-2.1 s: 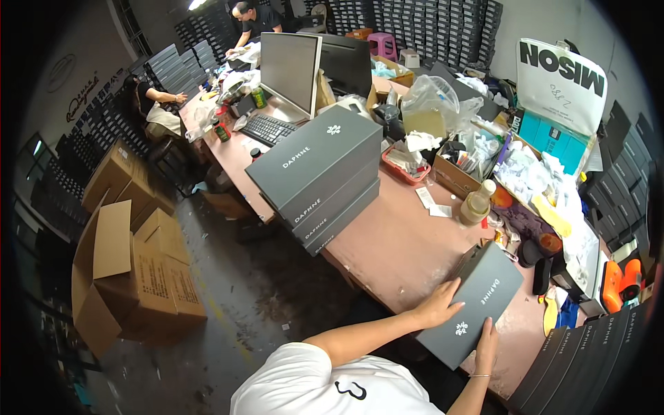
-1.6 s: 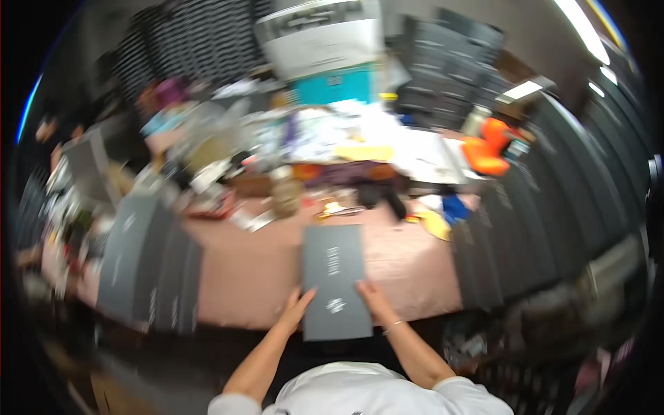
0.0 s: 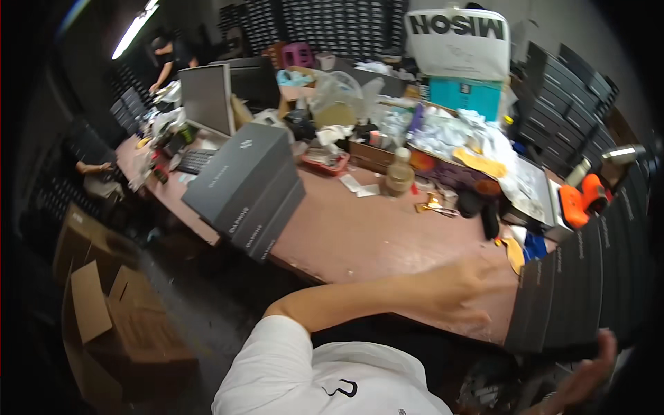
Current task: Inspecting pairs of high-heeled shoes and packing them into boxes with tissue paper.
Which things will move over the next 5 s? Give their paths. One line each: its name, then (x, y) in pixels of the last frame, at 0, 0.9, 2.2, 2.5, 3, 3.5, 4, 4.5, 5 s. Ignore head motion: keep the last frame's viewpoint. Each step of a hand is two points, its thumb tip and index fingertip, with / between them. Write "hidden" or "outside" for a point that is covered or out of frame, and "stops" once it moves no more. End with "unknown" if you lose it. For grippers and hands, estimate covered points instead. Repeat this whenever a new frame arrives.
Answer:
gray shoebox lid: (232, 169) (403, 269) (327, 274) stops
gray shoebox base: (255, 195) (373, 266) (430, 272) stops
white ribbed foam sheet: hidden hidden (390, 242) (403, 232) stops
cream high-heeled shoe: hidden hidden (413, 264) (413, 264) (413, 264) (428, 235) (398, 254) (403, 327) (483, 299)
cream high-heeled shoe: hidden hidden (442, 265) (441, 270) (488, 289) stops
white shoe dust bag: hidden hidden (439, 243) (439, 243) (430, 256) (437, 229) (405, 252) (382, 330) (420, 275)
white shoe dust bag: hidden hidden (439, 270) (433, 281) (488, 288) stops
left hand: (479, 315)/(505, 281) (376, 292)/(371, 286) (391, 256)/(387, 241) (414, 282)/(422, 261) (399, 277)/(401, 253) (404, 265)/(412, 257) (396, 276)/(400, 270) (382, 320)/(394, 317) (348, 243)/(359, 233)
right hand: (559, 347)/(576, 320) (418, 306)/(422, 300) (395, 308)/(398, 299) (409, 314)/(422, 308) (437, 279)/(453, 265) (407, 288)/(417, 272) (410, 291)/(417, 291) (413, 334)/(400, 315) (521, 304)/(518, 285)

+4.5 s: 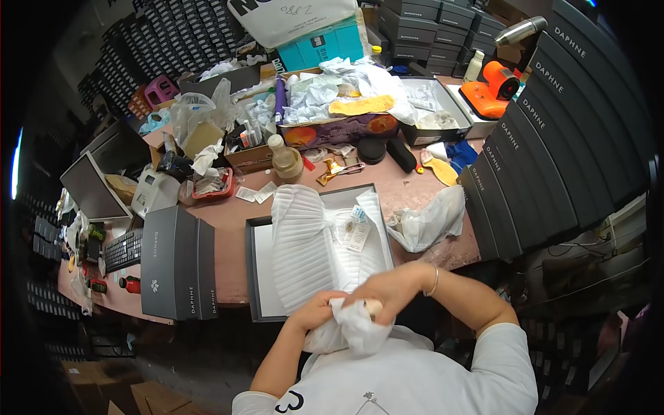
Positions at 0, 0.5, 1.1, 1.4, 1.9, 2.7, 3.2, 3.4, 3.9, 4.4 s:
cream high-heeled shoe: (365, 309) (426, 244) (361, 238) (331, 280) (318, 279) (313, 282) (315, 283) (324, 293) (315, 292) (327, 302)
white shoe dust bag: (345, 327) (348, 255) (272, 238) (268, 253) stops
bluish crumpled paper wad: hidden hidden (348, 221) (326, 260) (354, 228) (352, 207) stops
white toe shaper insert: hidden hidden hidden hidden (311, 262) (315, 272) (359, 230) stops
left hand: (344, 310)/(353, 300) (261, 267)/(265, 251) (274, 261)/(264, 237) (296, 267)/(333, 265) (288, 269)/(321, 267) (282, 275)/(311, 270) (286, 276)/(309, 260) (285, 260)/(302, 251) (293, 262)/(297, 248) (293, 266)/(311, 260)
right hand: (375, 316)/(352, 305) (470, 230)/(456, 210) (387, 272)/(397, 257) (342, 279)/(337, 265) (347, 260)/(348, 250) (339, 279)/(335, 272) (287, 269)/(302, 271) (295, 294)/(295, 278) (302, 318)/(295, 282) (327, 303)/(317, 284)

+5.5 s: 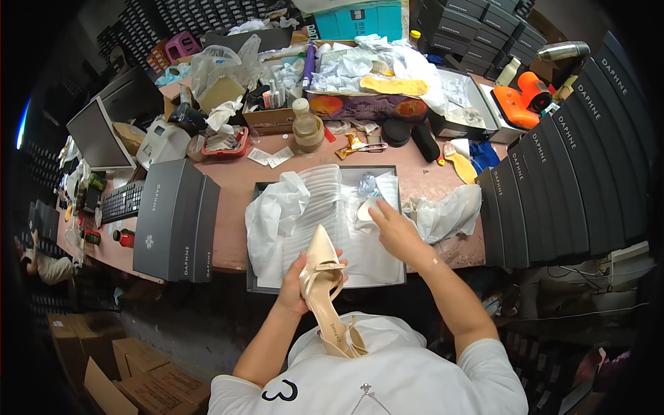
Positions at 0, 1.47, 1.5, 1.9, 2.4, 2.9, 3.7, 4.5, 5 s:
cream high-heeled shoe: (326, 293) (312, 267) (313, 267) (321, 281) (312, 252) (325, 261) (332, 266) (285, 221) (285, 221)
cream high-heeled shoe: (446, 216) (446, 216) (446, 216) (446, 216) (446, 216) (446, 216) (446, 216) (353, 226) (330, 209)
white shoe dust bag: (446, 215) (446, 215) (446, 215) (446, 215) (446, 215) (446, 215) (446, 215) (358, 229) (342, 220)
bluish crumpled paper wad: (368, 187) (368, 187) (368, 187) (368, 187) (354, 196) (322, 250) hidden hidden hidden
white toe shaper insert: (367, 211) (314, 256) (315, 253) (314, 245) (312, 235) hidden hidden hidden hidden
small white foam pad: hidden (358, 235) (346, 246) hidden hidden hidden hidden hidden hidden
left hand: (299, 251)/(329, 245) (314, 261)/(320, 259) (313, 260)/(318, 258) (301, 260)/(317, 259) (298, 246)/(316, 245) (314, 259)/(322, 252) (322, 258)/(329, 253) (341, 229)/(361, 220) (316, 231)/(313, 219)
right hand: (376, 232)/(368, 218) (357, 238)/(356, 230) (350, 249)/(350, 240) (317, 248)/(306, 206) (352, 208)/(355, 193) (329, 263)/(333, 257) (330, 248)/(332, 210) (377, 288)/(387, 257) (376, 262)/(375, 240)

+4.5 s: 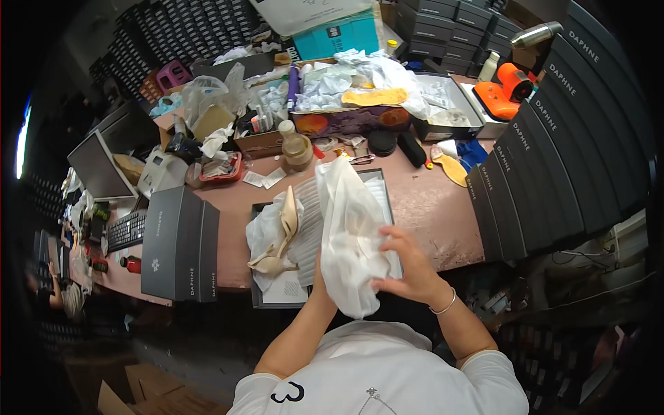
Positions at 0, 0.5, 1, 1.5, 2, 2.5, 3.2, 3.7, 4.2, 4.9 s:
cream high-heeled shoe: (348, 237) (322, 222) (322, 240) (371, 234) (341, 275) (333, 271) (311, 266) (327, 277) (329, 271) (311, 288)
white shoe dust bag: (350, 239) (331, 231) (332, 237) (407, 256) (358, 217) stops
bluish crumpled paper wad: hidden hidden hidden (359, 216) (343, 237) (327, 257) (358, 236) hidden hidden hidden
left hand: (334, 240)/(354, 230) (310, 244)/(306, 232) (275, 228)/(279, 214) (342, 228)/(370, 220) (312, 258)/(345, 249) (305, 256)/(331, 249) (287, 252)/(322, 250) (295, 259)/(326, 253) (298, 258)/(324, 246) (281, 244)/(282, 233)
right hand: (371, 293)/(377, 262) (368, 268)/(366, 247) (421, 242)/(409, 241) (431, 268)/(415, 250) (337, 269)/(328, 244) (328, 284)/(331, 248) (351, 251)/(350, 231) (326, 264)/(327, 261) (309, 267)/(306, 253) (293, 298)/(288, 271)

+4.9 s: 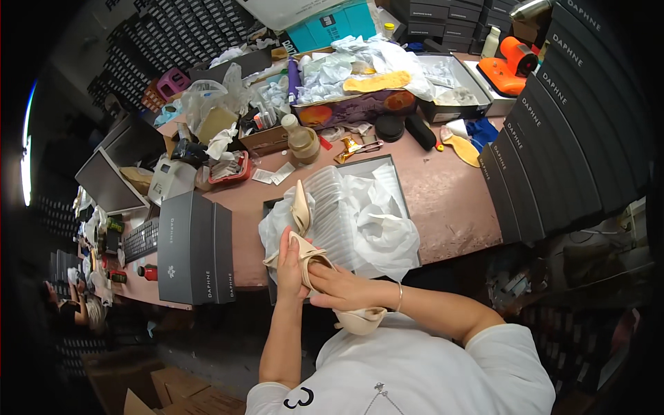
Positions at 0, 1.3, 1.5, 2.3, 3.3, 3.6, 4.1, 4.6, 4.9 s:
cream high-heeled shoe: (327, 282) (323, 275) (332, 274) (336, 269) (330, 266) (351, 293) (334, 266) (344, 268) (379, 244)
bluish crumpled paper wad: hidden hidden hidden hidden hidden (367, 218) (337, 252) (335, 252) (344, 242)
white toe shaper insert: hidden hidden hidden (361, 266) (321, 252) (321, 250) (320, 246) hidden hidden
left hand: (294, 240)/(294, 228) (289, 228)/(294, 215) (294, 230)/(296, 218) (318, 262)/(333, 250) (305, 258)/(337, 255) (325, 265)/(347, 261) (308, 256)/(334, 249) (339, 265)/(357, 264) (375, 386)/(408, 360)
right hand: (309, 293)/(303, 266) (328, 290)/(315, 270) (299, 284)/(300, 248) (362, 247)/(359, 243) (356, 236)/(348, 224) (330, 256)/(310, 232) (349, 258)/(346, 239) (341, 254)/(333, 215) (379, 230)/(376, 190)

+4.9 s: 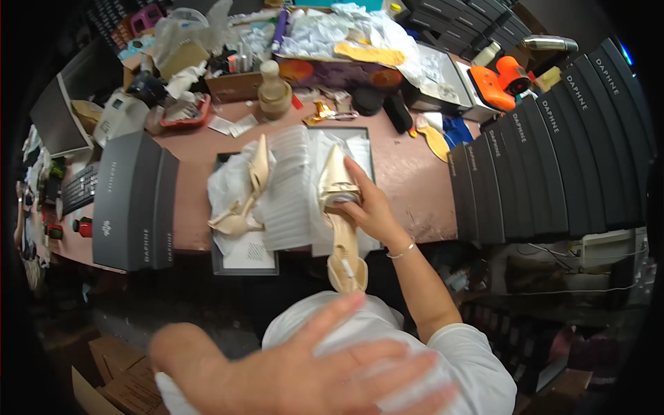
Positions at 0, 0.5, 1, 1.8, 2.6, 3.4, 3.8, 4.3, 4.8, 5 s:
cream high-heeled shoe: (247, 192) (247, 192) (259, 183) (264, 203) (221, 71) (278, 242) (276, 234) (279, 232) (245, 209) (241, 180)
cream high-heeled shoe: (342, 220) (341, 207) (332, 201) (330, 200) (368, 127) (321, 230) (319, 221) (323, 222) (331, 219) (281, 240)
bluish crumpled paper wad: (340, 199) (341, 185) (306, 189) (262, 194) hidden hidden hidden hidden hidden hidden
bluish crumpled paper wad: (306, 212) (320, 198) (330, 187) (331, 187) hidden hidden hidden hidden hidden hidden
left hand: (368, 388)/(411, 359) (442, 380)/(459, 357) (250, 238)/(252, 213) (263, 231)/(275, 213) (231, 95)/(231, 88) (264, 228)/(278, 219) (268, 245)/(278, 227) (277, 254)/(282, 233) (250, 222)/(244, 211) (233, 250)/(264, 231)
right hand: (345, 204)/(349, 161) (338, 188)/(344, 146) (336, 224)/(320, 213) (347, 231)/(320, 216) (363, 154)/(358, 147) (333, 202)/(316, 216) (336, 224)/(320, 228) (337, 232)/(320, 230) (349, 221)/(330, 222) (307, 273)/(288, 248)

